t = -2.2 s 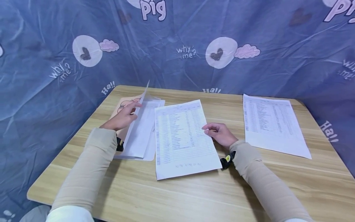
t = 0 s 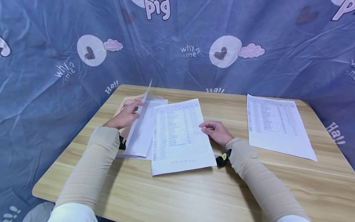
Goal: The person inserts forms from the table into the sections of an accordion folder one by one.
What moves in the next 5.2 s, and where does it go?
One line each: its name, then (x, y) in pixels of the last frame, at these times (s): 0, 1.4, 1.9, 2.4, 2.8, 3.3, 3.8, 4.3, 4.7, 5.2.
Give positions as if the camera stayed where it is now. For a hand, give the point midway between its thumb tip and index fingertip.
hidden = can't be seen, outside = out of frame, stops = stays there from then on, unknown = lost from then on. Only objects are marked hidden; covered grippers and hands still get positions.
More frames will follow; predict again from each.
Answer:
printed white form: (180, 135) (168, 123) (168, 122) (165, 123) (160, 123) (154, 124) (150, 125) (146, 124) (145, 124) (143, 126)
right hand: (204, 129) (193, 121) (193, 120) (189, 121) (184, 121) (177, 121) (171, 121) (164, 120) (160, 117) (156, 117)

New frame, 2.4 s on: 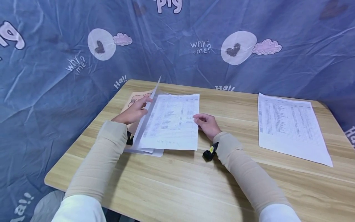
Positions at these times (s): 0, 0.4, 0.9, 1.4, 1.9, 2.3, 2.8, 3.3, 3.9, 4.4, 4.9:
printed white form: (172, 120) (168, 121) (162, 121) (157, 121) (154, 121) (152, 121) (150, 122) (149, 123) (149, 123) hidden hidden
right hand: (197, 119) (192, 119) (185, 118) (179, 119) (172, 118) (168, 114) (164, 114) (160, 114) (162, 112) (191, 110) (232, 111)

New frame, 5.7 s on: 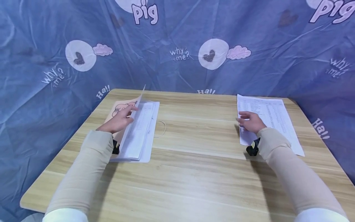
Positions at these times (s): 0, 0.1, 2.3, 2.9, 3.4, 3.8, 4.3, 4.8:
printed white form: (268, 121) (268, 121) (266, 121) (259, 121) (251, 123) (246, 124) (238, 124) (227, 124)
right hand: (243, 116) (247, 116) (297, 132) (289, 131) (282, 130) (276, 129) (267, 128) (256, 127)

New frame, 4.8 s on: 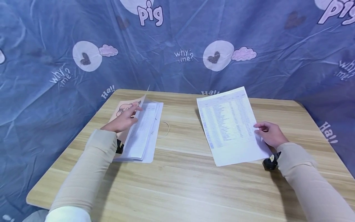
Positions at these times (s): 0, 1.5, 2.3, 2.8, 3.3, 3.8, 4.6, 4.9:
printed white form: (231, 126) (213, 124) (200, 124) (185, 126) (176, 127) (170, 126) (163, 124) (161, 123)
right hand: (261, 129) (242, 124) (226, 121) (212, 122) (202, 121) (196, 121) (189, 117) (186, 117)

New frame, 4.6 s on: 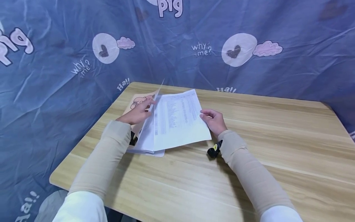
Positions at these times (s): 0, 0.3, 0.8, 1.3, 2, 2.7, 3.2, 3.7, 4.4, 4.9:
printed white form: (177, 120) (175, 118) (172, 118) (169, 116) (163, 118) (161, 121) (157, 118) (156, 118) (155, 119) (151, 123)
right hand: (204, 113) (201, 113) (196, 114) (194, 111) (184, 117) (179, 123) (174, 121) (170, 118) (163, 119) (157, 119)

